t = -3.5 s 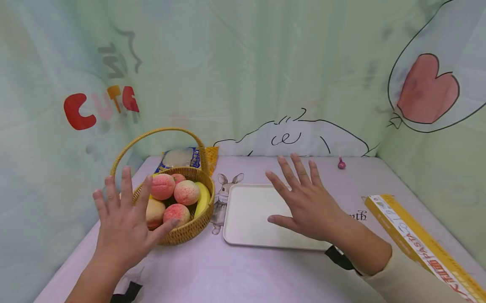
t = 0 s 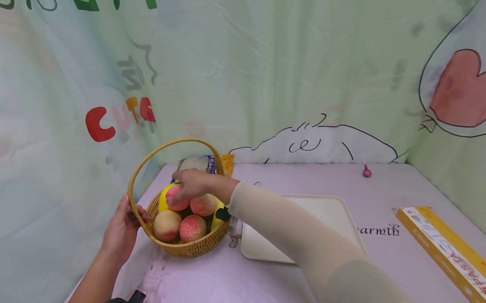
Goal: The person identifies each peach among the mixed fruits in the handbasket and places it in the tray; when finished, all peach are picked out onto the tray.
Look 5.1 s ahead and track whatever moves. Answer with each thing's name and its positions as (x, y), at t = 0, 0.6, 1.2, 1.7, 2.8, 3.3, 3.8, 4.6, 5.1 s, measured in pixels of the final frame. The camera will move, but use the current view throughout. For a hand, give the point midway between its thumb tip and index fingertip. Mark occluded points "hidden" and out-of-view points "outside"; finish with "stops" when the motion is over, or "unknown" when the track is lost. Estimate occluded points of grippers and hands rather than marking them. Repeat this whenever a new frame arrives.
deep pink creased peach: (178, 198) (177, 199) (176, 197) (180, 191) (206, 177) (229, 174) (247, 183) (254, 197) (256, 199)
right hand: (183, 188) (181, 194) (184, 195) (189, 190) (212, 176) (235, 174) (253, 182) (261, 198) (263, 200)

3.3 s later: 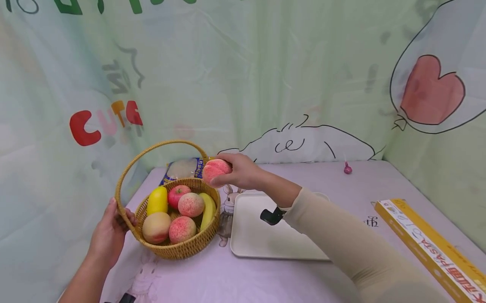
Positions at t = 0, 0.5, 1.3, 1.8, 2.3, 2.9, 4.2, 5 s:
deep pink creased peach: (216, 173) (234, 181) (242, 195) (243, 197) stops
right hand: (223, 173) (241, 181) (249, 197) (251, 198) (252, 192) (251, 183) (223, 177) (199, 179)

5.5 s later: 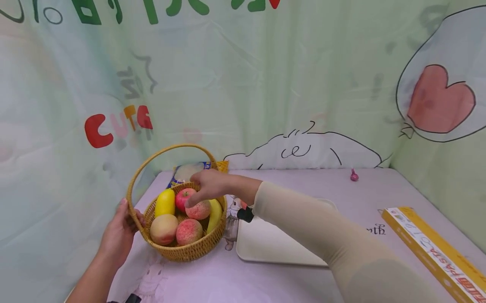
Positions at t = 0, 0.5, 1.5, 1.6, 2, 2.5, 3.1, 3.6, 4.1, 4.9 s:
pale pink speckled peach: (198, 208) (198, 208) (197, 207) (197, 205) (197, 199) (202, 198) (216, 196) (237, 189) (257, 187) (276, 192)
right hand: (200, 193) (200, 203) (206, 208) (207, 206) (208, 201) (211, 200) (222, 198) (243, 190) (262, 186) (284, 190)

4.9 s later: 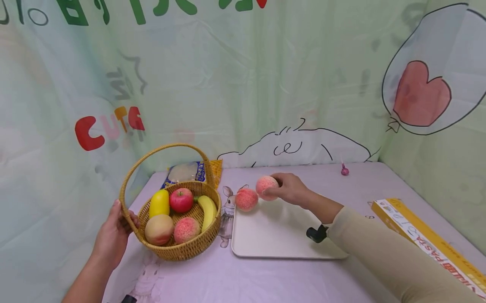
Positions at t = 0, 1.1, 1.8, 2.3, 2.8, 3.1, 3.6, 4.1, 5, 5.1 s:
pale pink speckled peach: (267, 188) (268, 196) (263, 202) stops
right hand: (277, 186) (278, 187) (258, 182) (244, 185) (228, 193) (222, 203) (208, 210) (197, 215) (195, 223) (195, 225)

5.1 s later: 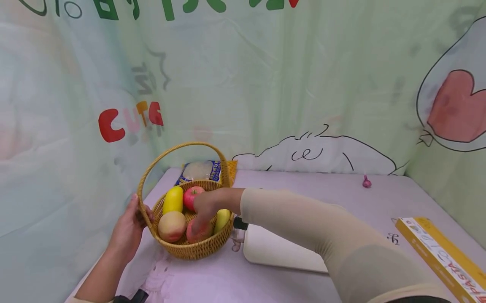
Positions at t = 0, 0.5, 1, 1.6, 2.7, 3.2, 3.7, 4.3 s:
red-pink speckled peach: (200, 230) (199, 230) (197, 227) (201, 217) (233, 198) (251, 205) (257, 228) (258, 233)
right hand: (208, 226) (208, 235) (208, 229) (213, 218) (241, 200) (259, 208) (266, 227) (266, 222)

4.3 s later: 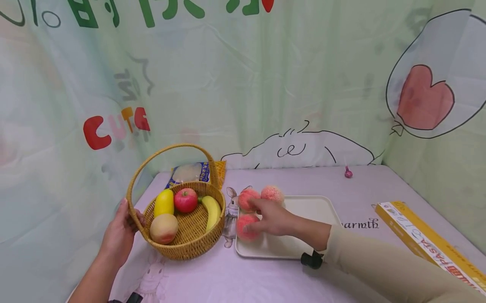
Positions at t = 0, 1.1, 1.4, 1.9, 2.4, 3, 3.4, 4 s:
right hand: (256, 216) (240, 197) (226, 195) (217, 202) (206, 201) (188, 211) (175, 216) (175, 222)

